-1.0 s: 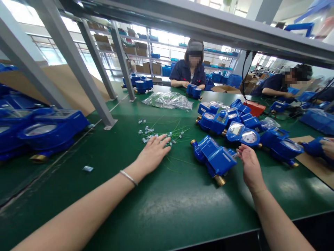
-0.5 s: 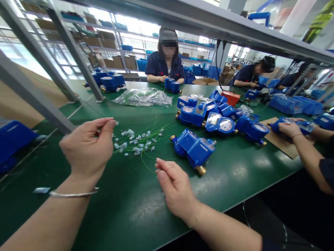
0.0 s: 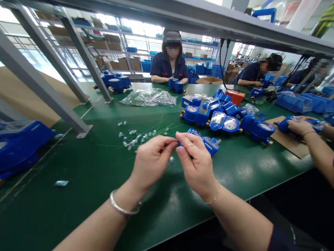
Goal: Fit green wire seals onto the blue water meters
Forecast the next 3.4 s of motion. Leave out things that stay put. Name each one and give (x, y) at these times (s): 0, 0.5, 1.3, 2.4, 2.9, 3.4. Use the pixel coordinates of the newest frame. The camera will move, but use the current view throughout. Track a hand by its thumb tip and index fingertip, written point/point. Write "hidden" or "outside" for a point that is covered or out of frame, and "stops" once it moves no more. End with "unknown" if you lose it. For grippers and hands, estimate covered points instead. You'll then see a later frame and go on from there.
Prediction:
green wire seal with pale blue tag: (172, 158) (214, 149) (209, 153) (198, 159) (215, 165) (213, 168)
left hand: (172, 143)/(173, 142) (196, 158)/(197, 165) (196, 158)/(199, 164) (189, 183)/(192, 189) (201, 170)/(200, 176) (202, 175)/(201, 180)
right hand: (182, 151)/(178, 138) (235, 155)/(230, 154) (222, 151)/(220, 152) (223, 163)/(218, 154) (221, 161)/(220, 158) (216, 169)/(216, 167)

